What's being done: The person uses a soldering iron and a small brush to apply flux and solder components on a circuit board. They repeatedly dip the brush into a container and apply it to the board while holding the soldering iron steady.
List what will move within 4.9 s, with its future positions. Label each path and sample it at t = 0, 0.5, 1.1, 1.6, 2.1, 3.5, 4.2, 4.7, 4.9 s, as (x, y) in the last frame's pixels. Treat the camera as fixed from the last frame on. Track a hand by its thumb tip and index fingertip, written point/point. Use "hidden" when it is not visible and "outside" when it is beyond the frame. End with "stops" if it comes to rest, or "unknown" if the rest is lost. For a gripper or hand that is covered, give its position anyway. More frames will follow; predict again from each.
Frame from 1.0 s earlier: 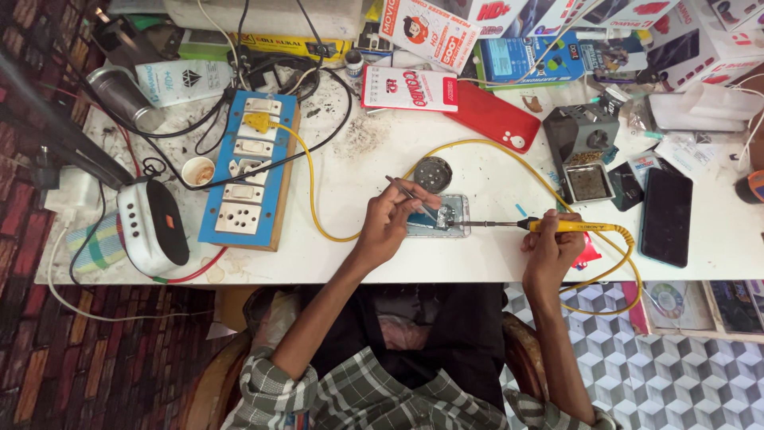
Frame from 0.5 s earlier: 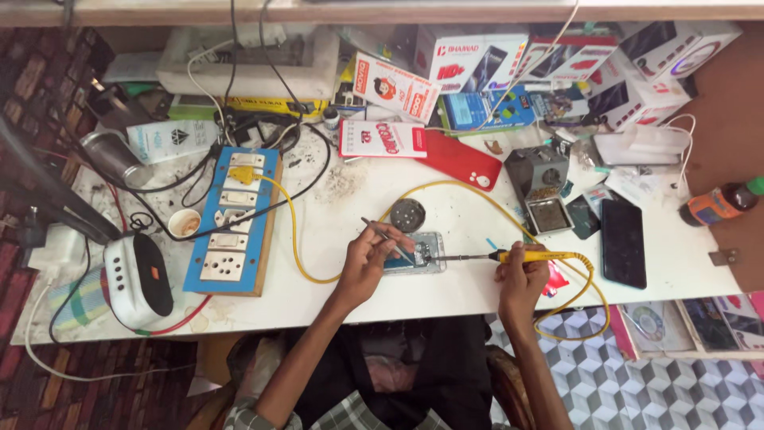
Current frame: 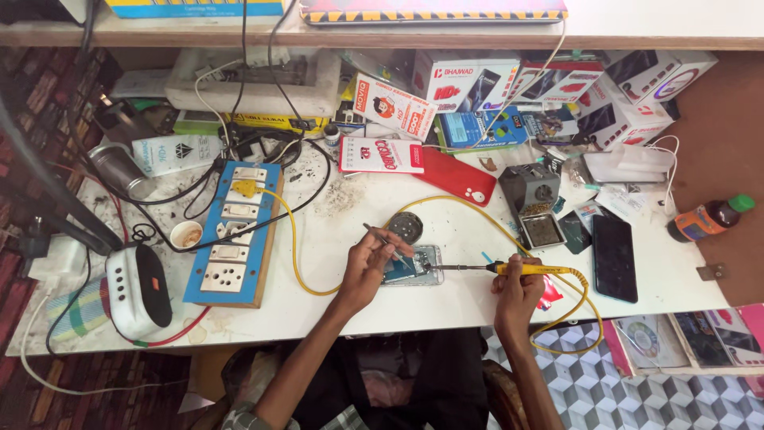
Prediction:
left hand: (392, 243)/(398, 242) (396, 248)/(403, 243) (393, 245)/(399, 241) (395, 249)/(403, 247) (395, 243)/(401, 240) (394, 250)/(402, 246) (395, 249)/(403, 252) stops

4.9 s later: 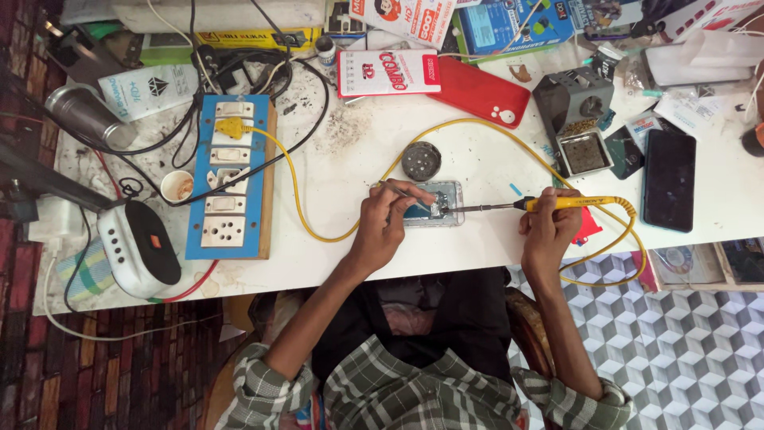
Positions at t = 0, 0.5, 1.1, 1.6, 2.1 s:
thin metal tweezers: (406, 195) (406, 199) (411, 197) (418, 200) (419, 209)
left hand: (406, 197)/(418, 197) (408, 197)/(420, 200) (415, 200)/(419, 207) (413, 208)/(422, 214) (416, 216)/(425, 219)

